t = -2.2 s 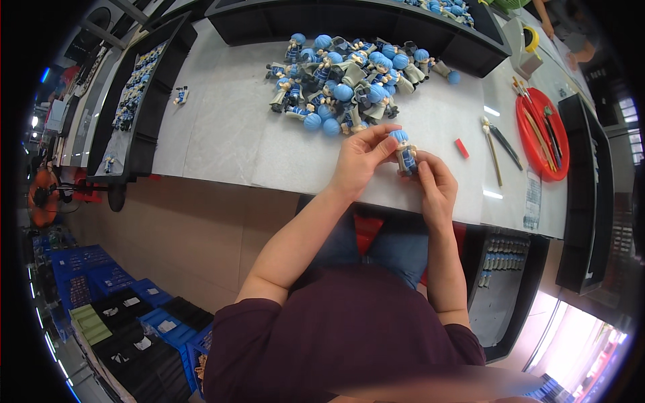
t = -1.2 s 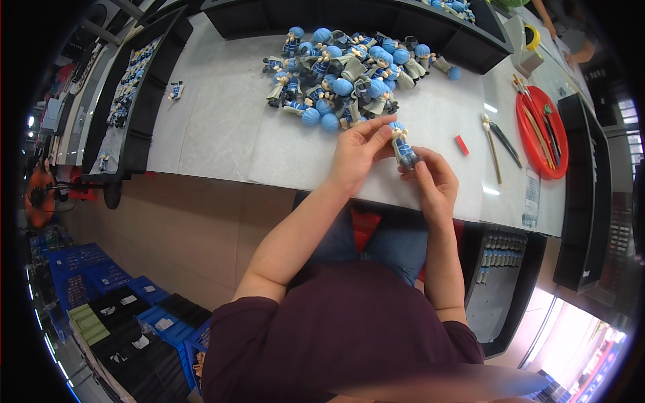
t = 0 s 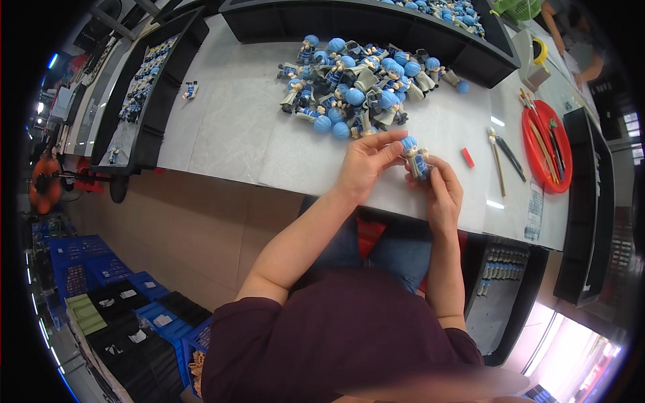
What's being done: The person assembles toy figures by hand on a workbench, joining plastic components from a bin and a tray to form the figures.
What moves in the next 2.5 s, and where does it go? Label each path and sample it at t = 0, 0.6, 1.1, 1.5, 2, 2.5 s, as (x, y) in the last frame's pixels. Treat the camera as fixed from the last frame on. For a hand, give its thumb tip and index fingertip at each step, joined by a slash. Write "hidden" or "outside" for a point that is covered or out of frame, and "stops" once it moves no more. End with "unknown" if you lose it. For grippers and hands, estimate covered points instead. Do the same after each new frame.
right hand: (436, 168)/(422, 156) (435, 173)/(433, 155) (420, 177)/(434, 155) (422, 175)/(435, 153) (424, 176)/(442, 155) (423, 177)/(442, 155)

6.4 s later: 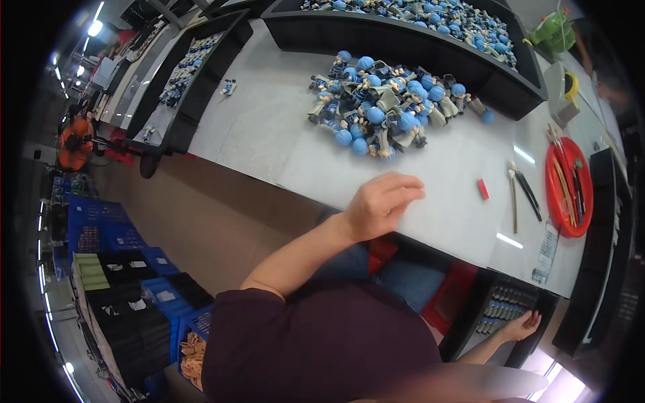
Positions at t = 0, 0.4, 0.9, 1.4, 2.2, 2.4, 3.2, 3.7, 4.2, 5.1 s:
blue-haired toy figure with grey coat: (382, 145) (382, 145) (385, 141) (399, 158) (436, 174) (425, 178) (418, 177) (420, 176) (424, 179) (424, 181)
left hand: (411, 200)/(423, 197) (372, 162)/(365, 136) (370, 165)/(374, 152) (386, 167)/(393, 158) (415, 163)/(426, 155) (410, 156)/(421, 151) (408, 165)/(417, 153) (412, 167)/(417, 155) (417, 173)/(415, 165) (416, 172)/(410, 170)
right hand: (531, 312)/(539, 315) (417, 180)/(418, 166) (385, 150)/(394, 139) (397, 170)/(403, 144) (436, 184)/(461, 174) (418, 191)/(439, 184) (431, 192)/(428, 184) (426, 194)/(430, 182) (432, 194)/(436, 179) (434, 191)/(434, 178)

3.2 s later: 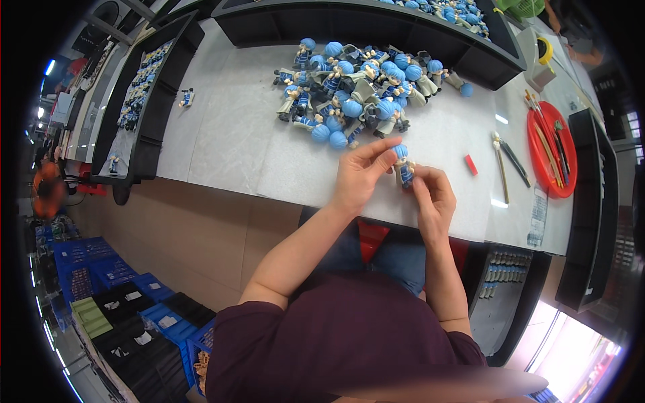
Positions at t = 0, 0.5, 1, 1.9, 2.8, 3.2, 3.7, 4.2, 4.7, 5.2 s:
blue-haired toy figure with grey coat: (404, 165) (406, 164) (411, 167) (410, 168) (412, 167) (406, 160) (223, 123) (114, 92) (138, 102) hidden
left hand: (392, 154)/(399, 140) (397, 157)/(400, 142) (402, 161)/(398, 153) (401, 161)/(394, 159) unknown
right hand: (418, 178)/(414, 170) (413, 181)/(416, 168) (420, 180)/(422, 164) (421, 177)/(419, 163) (424, 176)/(421, 162) (437, 174)/(439, 152) (440, 169)/(441, 151) (448, 168)/(453, 152) (456, 170)/(462, 156) (439, 172)/(443, 157)

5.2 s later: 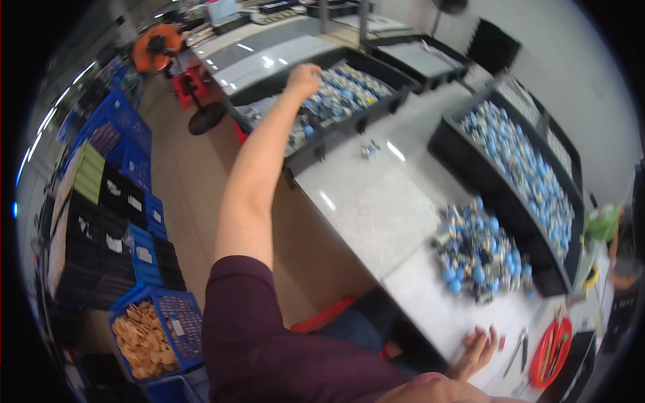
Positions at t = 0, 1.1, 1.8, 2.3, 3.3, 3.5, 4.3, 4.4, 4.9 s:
blue-haired toy figure with grey coat: hidden (496, 258) (478, 325) (476, 324) stops
left hand: (315, 79)/(316, 71) (485, 262)/(488, 251) (479, 316)/(486, 308) (477, 317)/(485, 306) (474, 310)/(483, 299) (473, 308)/(482, 299) (474, 312)/(482, 303) stops
right hand: (486, 334)/(492, 325) (476, 331)/(480, 321) (477, 333)/(486, 318) (480, 333)/(487, 319) (475, 336)/(487, 322) (469, 336)/(487, 323) stops

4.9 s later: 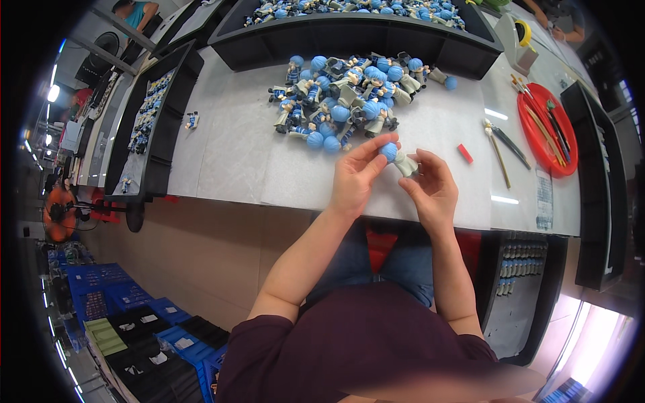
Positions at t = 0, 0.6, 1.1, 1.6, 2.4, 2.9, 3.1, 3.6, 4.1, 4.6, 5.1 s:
blue-haired toy figure with grey coat: (398, 159) (399, 158) (402, 162) (411, 169) stops
small red eraser block: (465, 153) (465, 153) (465, 153) (465, 153) (465, 153) (459, 161) (457, 157) (432, 157) (416, 159) (426, 155) (438, 153)
left hand: (386, 158)/(390, 135) (385, 157)/(386, 133) (392, 159)/(395, 137) (400, 169)/(405, 142) (402, 181)/(401, 157) (405, 177)/(398, 154) (404, 177)/(398, 156) (412, 186)/(404, 166) (412, 186)/(407, 169) (413, 189)/(407, 174) (409, 185)/(402, 168)
right hand: (402, 181)/(418, 152) (404, 181)/(419, 152) (405, 184)/(420, 155) (415, 197)/(432, 165) (469, 157)/(476, 138) (464, 157)/(460, 143) (457, 161)/(455, 146) (432, 161)/(436, 147) (420, 158)/(434, 157) (429, 156)/(441, 159) (441, 152)/(456, 157)

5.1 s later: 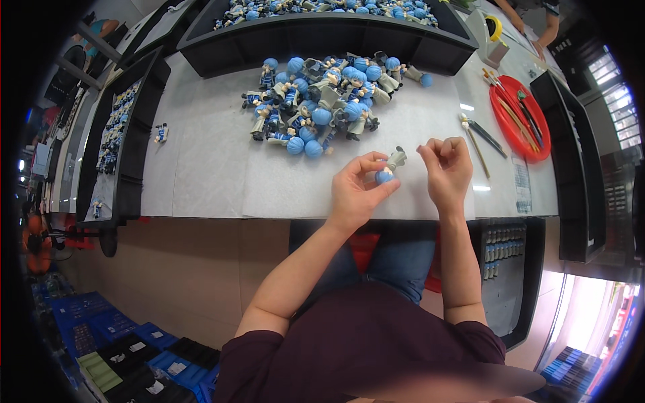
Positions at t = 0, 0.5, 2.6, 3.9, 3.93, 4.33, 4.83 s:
blue-haired toy figure with grey coat: (390, 166) (385, 161) (405, 193) hidden hidden hidden hidden
small red eraser block: (419, 149) (405, 150) (409, 155) stops
left hand: (394, 184)/(386, 167) (383, 176)/(375, 163) (378, 205)/(390, 171) (394, 192)/(401, 180) (397, 192)/(404, 182) (345, 150)/(349, 135) (313, 127)/(309, 108)
right hand: (422, 148)/(438, 152) (411, 151)/(429, 158) (426, 210)/(435, 192) (519, 264)/(524, 267) (525, 260)/(530, 263) (424, 190)/(434, 174) (385, 176)/(388, 159)

